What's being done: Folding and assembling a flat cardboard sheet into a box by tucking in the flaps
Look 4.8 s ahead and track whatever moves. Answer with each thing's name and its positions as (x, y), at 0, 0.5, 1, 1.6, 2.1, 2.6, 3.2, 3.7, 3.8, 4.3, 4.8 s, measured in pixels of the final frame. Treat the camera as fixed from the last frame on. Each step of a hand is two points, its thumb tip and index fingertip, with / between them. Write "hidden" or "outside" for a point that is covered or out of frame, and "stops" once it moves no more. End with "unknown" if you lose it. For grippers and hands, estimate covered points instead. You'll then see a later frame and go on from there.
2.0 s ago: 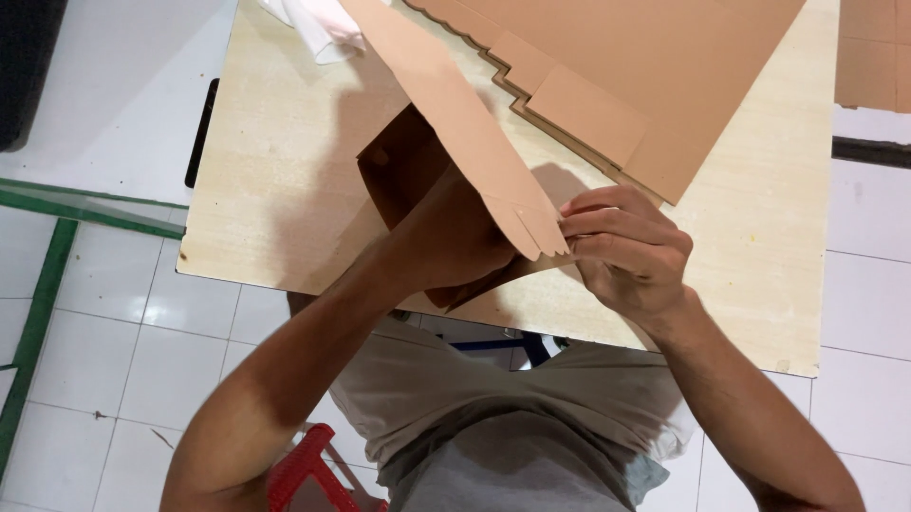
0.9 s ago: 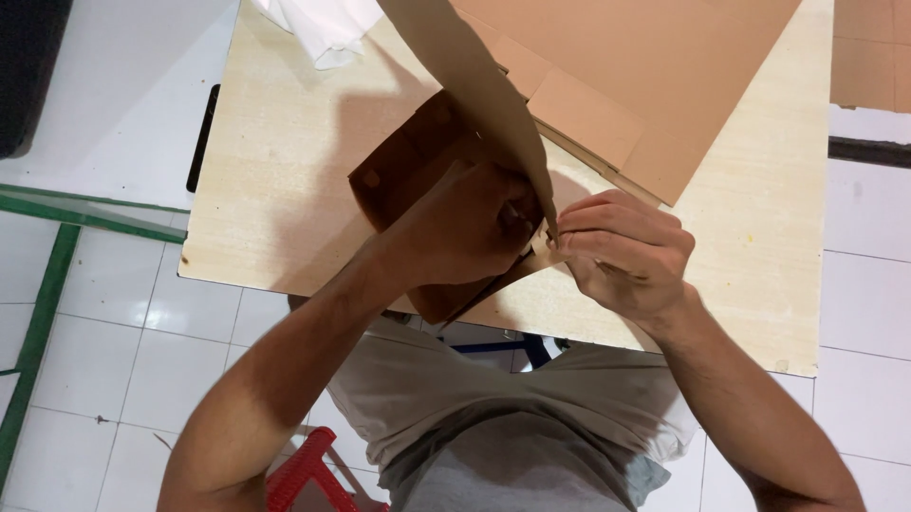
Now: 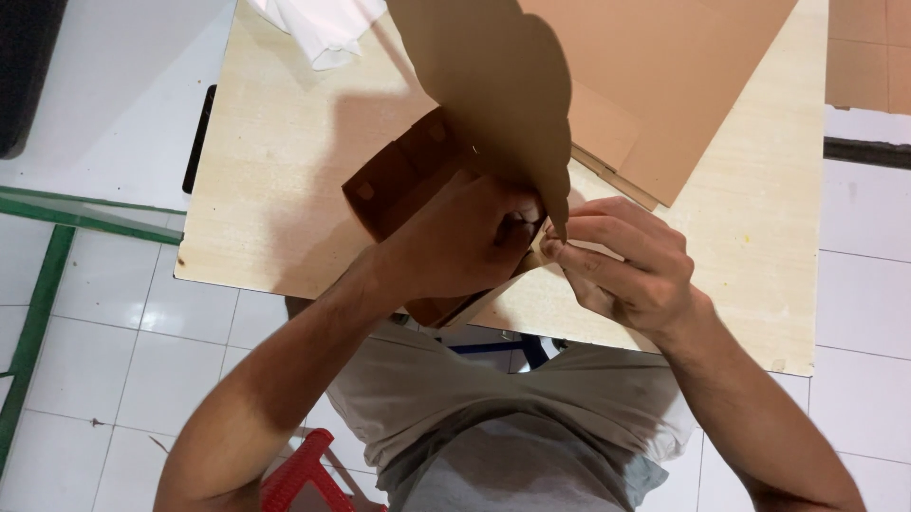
brown cardboard box with scalloped lid: (481, 156) (486, 154) (488, 164) (482, 175) (472, 179) (475, 161) (471, 159) (505, 152) stops
left hand: (533, 228)/(525, 245) (528, 232)/(524, 244) (536, 247)/(538, 254) (508, 271)/(525, 259) (510, 267)/(511, 259) (491, 246)/(500, 249) (484, 248)/(493, 237) (495, 233)/(491, 244) (492, 233)/(491, 238) (453, 243)/(470, 245) (451, 248)/(473, 241)
right hand: (558, 242)/(554, 261) (566, 258)/(558, 266) (536, 251)/(564, 265) (528, 264)/(566, 248) (525, 249)/(553, 259) (530, 355)/(534, 362) (516, 254)/(490, 241) (519, 237)/(508, 225) (517, 234)/(506, 224) (519, 243)/(483, 225) (495, 238)/(484, 224)

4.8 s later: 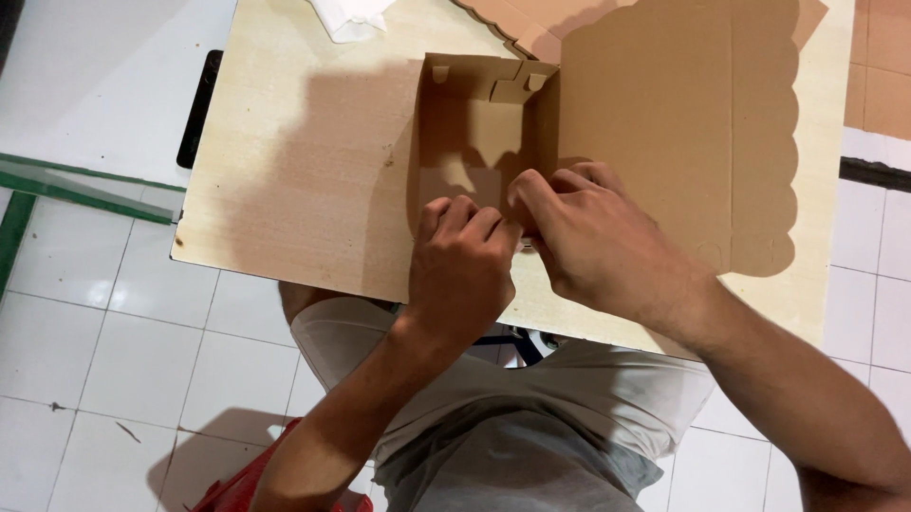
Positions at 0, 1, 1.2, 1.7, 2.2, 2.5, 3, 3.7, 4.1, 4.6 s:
brown cardboard box with scalloped lid: (548, 142) (542, 141) (543, 141) (557, 182) (570, 159) (569, 161) (567, 155) (571, 153) (574, 155) (586, 146)
left hand: (484, 241)/(508, 235) (481, 241)/(501, 247) (487, 239)/(500, 235) (425, 75)/(452, 40) (443, 107)/(440, 78) (443, 99)/(444, 81) (458, 71)/(435, 66) (489, 261)/(492, 277) (483, 256)/(488, 280) (493, 242)/(460, 202)
right hand: (534, 233)/(525, 218) (563, 256)/(526, 228) (561, 251)/(522, 229) (486, 138)/(504, 82) (510, 114)/(533, 85) (519, 105)/(533, 87) (522, 94)/outside (572, 257)/(563, 230) (586, 243)/(565, 219) (769, 302)/(858, 303)

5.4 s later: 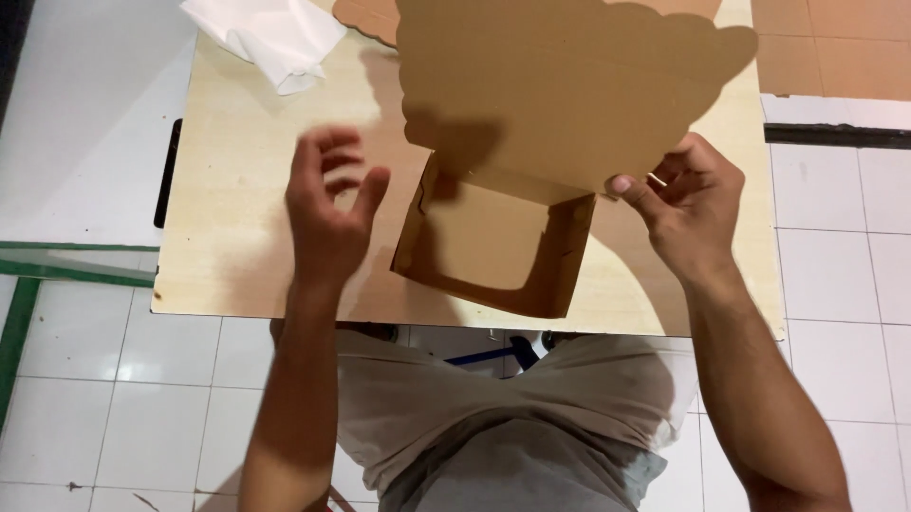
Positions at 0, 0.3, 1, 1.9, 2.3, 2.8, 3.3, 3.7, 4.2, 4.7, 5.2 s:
brown cardboard box with scalloped lid: (512, 182) (522, 180) (527, 192) (539, 232) (545, 227) (562, 227) (587, 211) (609, 222) (598, 246) (595, 245) (595, 236)
left hand: (384, 165)/(355, 140) (426, 146)/(413, 132) (440, 151)/(426, 166) (479, 160)/(478, 174) (483, 160)/(487, 168) (529, 128)/(520, 138) (526, 151)/(509, 112) (508, 144)/(509, 148) (505, 143)/(505, 149) (494, 165)/(501, 169) (500, 158)/(470, 120)
right hand: (610, 179)/(637, 155) (607, 164)/(643, 147) (628, 155)/(663, 164) (513, 84)/(496, 95) (538, 97)/(519, 63) (571, 105)/(534, 106) unknown

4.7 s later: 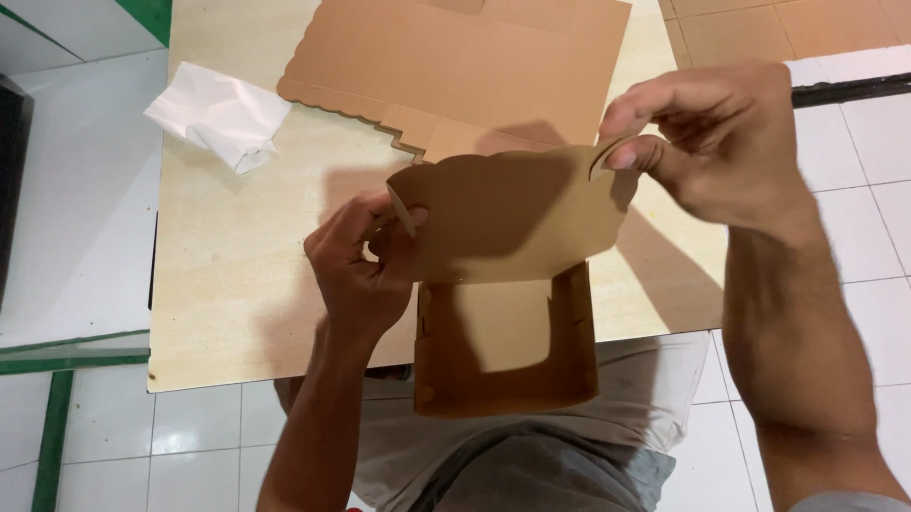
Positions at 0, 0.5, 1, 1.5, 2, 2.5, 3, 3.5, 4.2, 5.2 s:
brown cardboard box with scalloped lid: (505, 273) (498, 267) (473, 290) (453, 294) (449, 297) (455, 302) (479, 260) (486, 267) (501, 269) (483, 238)
left hand: (405, 215)/(410, 218) (407, 209)/(374, 181) (395, 220)/(381, 195) (373, 229)/(372, 227) (372, 237)/(368, 232) (394, 252)/(386, 243) (395, 245)/(390, 249) (407, 268)/(396, 278) (438, 290)/(427, 305) (393, 272)/(390, 243)
right hand: (603, 147)/(608, 136) (644, 150)/(648, 82) (390, 208)/(369, 159) (416, 238)/(395, 221) (415, 241)/(412, 219) (457, 245)/(468, 249) (445, 198)/(439, 174) (457, 209)/(453, 203) (476, 250)/(466, 280) (449, 176)/(450, 167)

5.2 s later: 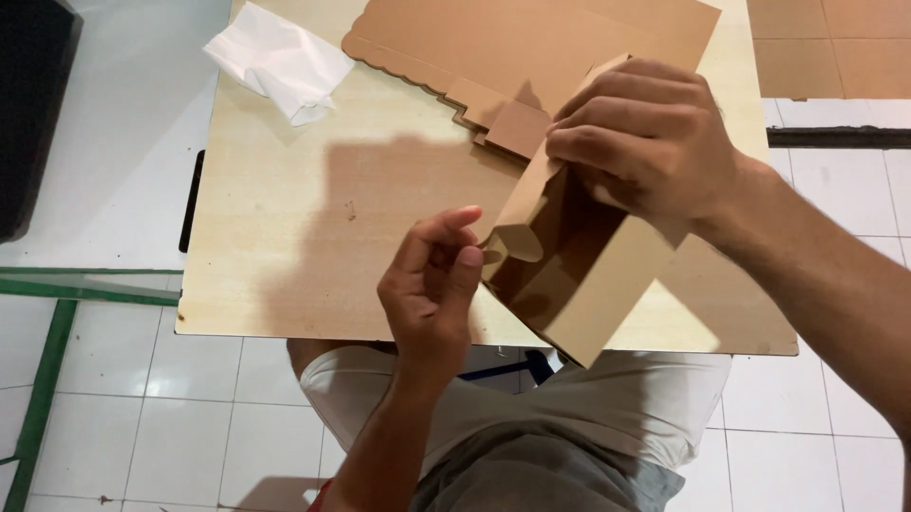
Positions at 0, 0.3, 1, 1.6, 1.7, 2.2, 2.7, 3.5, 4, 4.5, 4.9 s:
brown cardboard box with scalloped lid: (576, 228) (578, 234) (588, 277) (571, 288) (571, 288) (562, 290) (552, 285) (542, 274) (542, 271) (516, 257) (523, 255)
left hand: (475, 248)/(474, 218) (490, 228)/(478, 193) (475, 242)/(490, 222) (472, 245)/(493, 237) (476, 246)/(497, 246) (527, 331)/(496, 214) (527, 227)/(509, 238) (482, 223)/(473, 235) (477, 228)/(469, 240) (421, 203)/(419, 215) (408, 201)/(408, 219)
right hand: (553, 157)/(552, 147) (560, 154)/(554, 138) (561, 243)/(538, 204) (565, 262)/(533, 227) (561, 267)/(534, 235) (551, 259)/(556, 230) (542, 229)/(536, 216) (610, 199)/(633, 189) (635, 197)/(641, 190) (647, 252)/(638, 139) (650, 164)/(649, 153)

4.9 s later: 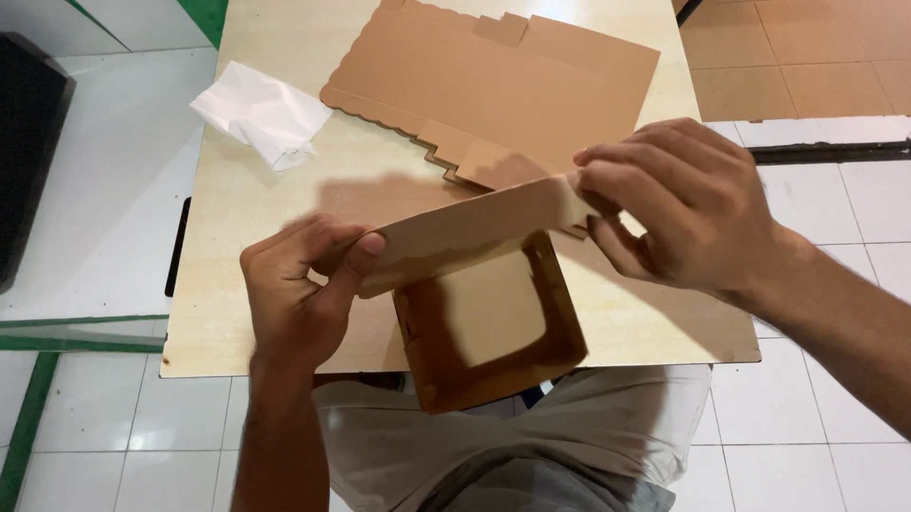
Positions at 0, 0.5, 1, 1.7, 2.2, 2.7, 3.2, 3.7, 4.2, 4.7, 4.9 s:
brown cardboard box with scalloped lid: (481, 277) (481, 279) (490, 299) (520, 300) (555, 298) (550, 302) (569, 280) (605, 281) (630, 281) (635, 287) (641, 291)
left hand: (374, 235)/(376, 251) (408, 252)/(401, 262) (401, 271)/(403, 277) (437, 274)/(441, 257) (468, 271)/(462, 266) (460, 267)/(461, 271) (491, 284)/(493, 290) (558, 317)/(553, 315) (582, 324)/(571, 323) (591, 329)/(578, 332) (591, 335)/(581, 338)
right hand: (584, 191)/(582, 182) (593, 253)/(558, 193) (575, 200)/(550, 203) (507, 201)/(503, 173) (475, 251)/(459, 243) (477, 235)/(476, 225) (536, 275)/(536, 279) (586, 326)/(593, 327) (612, 340)/(610, 331) (613, 347)/(615, 345) (614, 356)/(619, 357)

